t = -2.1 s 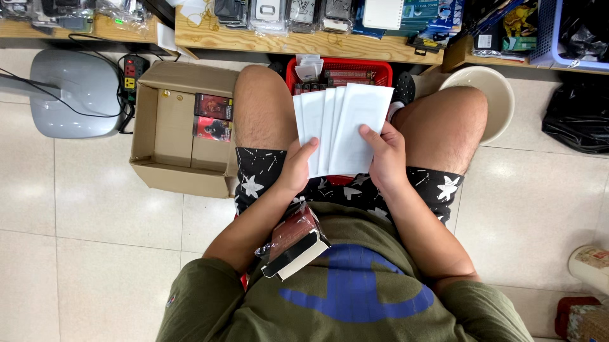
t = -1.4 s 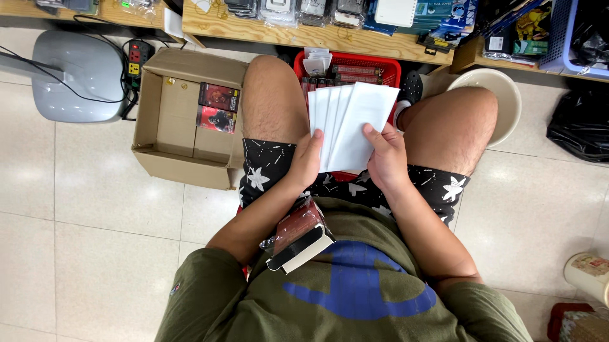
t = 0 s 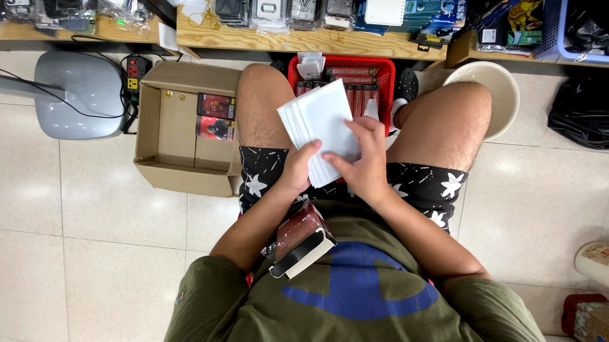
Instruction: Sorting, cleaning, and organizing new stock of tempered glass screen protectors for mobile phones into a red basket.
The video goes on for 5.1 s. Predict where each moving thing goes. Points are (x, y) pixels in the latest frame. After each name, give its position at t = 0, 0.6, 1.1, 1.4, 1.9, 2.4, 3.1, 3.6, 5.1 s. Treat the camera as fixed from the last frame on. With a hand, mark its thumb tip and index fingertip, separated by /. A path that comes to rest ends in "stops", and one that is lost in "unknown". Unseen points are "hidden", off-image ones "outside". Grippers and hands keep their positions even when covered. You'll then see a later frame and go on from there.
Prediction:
stack of white screen protector sleeves: (322, 130) (334, 130) (329, 128) (318, 126) (364, 132) (366, 137) (359, 144) (380, 141) (371, 166)
red gorilla screen protector box: (301, 240) (301, 240) (301, 240) (301, 240) (301, 240) (301, 240) (301, 240) (301, 240) (335, 191)
left hand: (320, 141)/(318, 119) (319, 133)/(319, 121) (329, 140)/(334, 121) (334, 138)/(316, 110) (290, 131)/(310, 105) (314, 140)/(356, 144) (331, 160)/(361, 153) (291, 293)/(332, 223) (317, 177)/(346, 164)
right hand: (324, 154)/(347, 119) (344, 134)/(356, 123) (331, 142)/(345, 121) (330, 151)/(342, 109) (356, 139)/(361, 125) (354, 144)/(361, 129) (360, 132)/(362, 126) (390, 123)/(382, 104) (370, 177)/(375, 162)

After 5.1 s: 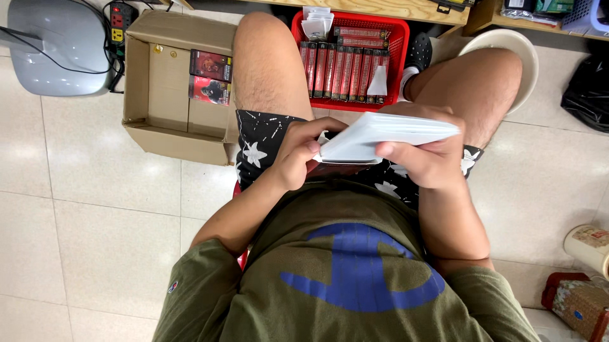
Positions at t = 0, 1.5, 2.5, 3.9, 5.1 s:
stack of white screen protector sleeves: (383, 136) (321, 159) hidden hidden hidden
red gorilla screen protector box: (341, 161) (329, 158) (330, 149) (343, 128) (306, 38)
left hand: (322, 146)/(354, 133) (319, 167)/(325, 135) (333, 159)/(332, 143) (340, 142)/(344, 138) (298, 17)/(365, 6)
right hand: (380, 148)/(387, 132) (352, 172)/(353, 158) (352, 146)/(353, 139) (340, 143)/(346, 126) (379, 70)/(352, 76)

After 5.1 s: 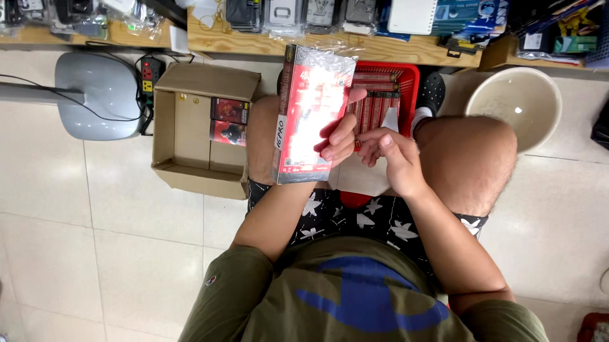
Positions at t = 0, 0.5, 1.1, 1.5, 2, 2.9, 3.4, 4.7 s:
red gorilla screen protector box: (312, 114) (290, 100) (317, 94) (316, 92) (265, 153) (269, 162) stops
white spiral notebook: (412, 14) (412, 14) (405, 9) (417, 26) (380, 136) (412, 115) (397, 132) (411, 176)
black and clear ballpoint pen: hidden hidden hidden hidden (415, 102) (472, 212) (537, 116) (460, 223)
left hand: (303, 99)/(365, 88) (281, 96)/(316, 72) (292, 77)/(311, 70) (294, 78)/(304, 64) (252, 139)/(252, 137) (363, 105)/(407, 72) (372, 131)/(404, 112) (367, 178)/(420, 168)
right hand: (383, 136)/(359, 138) (410, 67)/(424, 27) (408, 32)/(403, 3) (406, 48)/(405, 41) (413, 140)/(394, 125) (428, 221)/(434, 203) (483, 143)/outside (418, 192)/(433, 187)

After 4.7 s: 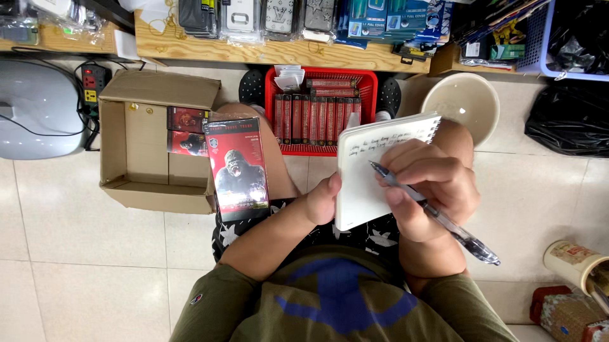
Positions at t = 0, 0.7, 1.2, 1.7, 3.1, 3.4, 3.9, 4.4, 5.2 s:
white spiral notebook: (383, 171) (380, 173) (379, 171) (377, 169) (372, 169) (372, 168) (369, 167) stops
black and clear ballpoint pen: (434, 213) (415, 210) (417, 209) (420, 205) (422, 203) (422, 200) (432, 200) (426, 198) (425, 199)
left hand: (338, 178)/(387, 164) (343, 169)/(388, 165) (342, 163)/(386, 164) (338, 162)/(383, 158) (336, 158)/(380, 151) (333, 154)/(382, 147) (327, 157)/(377, 147) (325, 154)/(375, 139) (325, 158)/(374, 145)
right hand: (391, 186)/(405, 180) (365, 172)/(374, 178) (366, 169)/(373, 178) (375, 162)/(378, 174) (375, 159)/(379, 173) (374, 157)/(379, 171) (386, 153)/(389, 171) (377, 154)/(382, 167) (380, 153)/(384, 170)

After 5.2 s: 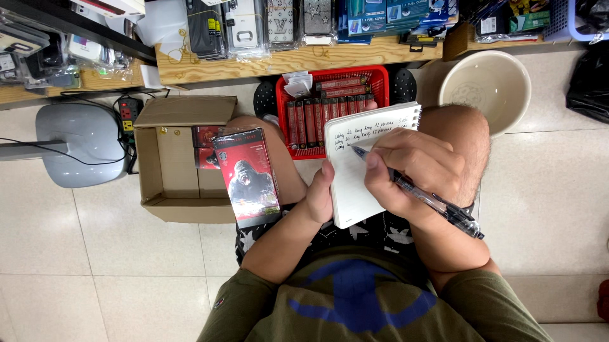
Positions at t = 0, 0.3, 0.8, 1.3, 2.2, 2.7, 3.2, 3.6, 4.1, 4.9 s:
black and clear ballpoint pen: (418, 192) (418, 190) (426, 186) (424, 184) (427, 185) (431, 182) (430, 181) (429, 182) (430, 182) (433, 184)
left hand: (327, 160)/(375, 142) (328, 158)/(377, 139) (324, 150)/(381, 128) (324, 158)/(375, 135) (322, 158)/(371, 132) (325, 154)/(374, 125) (320, 155)/(372, 122) (321, 150)/(373, 118) (319, 149)/(375, 116) (320, 154)/(366, 115)
right hand: (367, 151)/(374, 167) (368, 148)/(376, 165) (370, 146)/(381, 161) (370, 145)/(380, 160) (375, 141)/(382, 158) (379, 139)/(390, 158) (375, 139)/(384, 158) (374, 139)/(384, 158) (379, 138)/(388, 159) (384, 137)/(392, 161)

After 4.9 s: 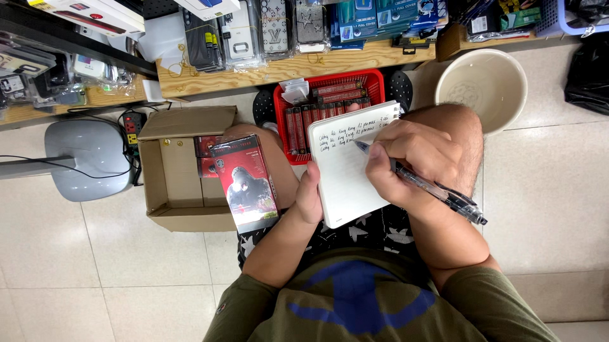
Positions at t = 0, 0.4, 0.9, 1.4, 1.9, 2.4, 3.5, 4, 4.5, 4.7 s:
black and clear ballpoint pen: (422, 182) (421, 182) (433, 168) (416, 174) (421, 173) (426, 171) (424, 173) (426, 170) (429, 172) (433, 171)
left hand: (314, 158)/(357, 119) (314, 157)/(357, 115) (308, 156)/(341, 108) (303, 154)/(344, 106) (307, 160)/(347, 119) (308, 158)/(344, 110) stops
right hand: (371, 139)/(381, 161) (371, 137)/(383, 160) (379, 135)/(374, 144) (358, 138)/(365, 149) (366, 138)/(371, 148) (372, 134)/(376, 147) (373, 134)/(376, 149) (376, 128)/(382, 146) (377, 130)/(385, 149) (377, 131)/(385, 150)

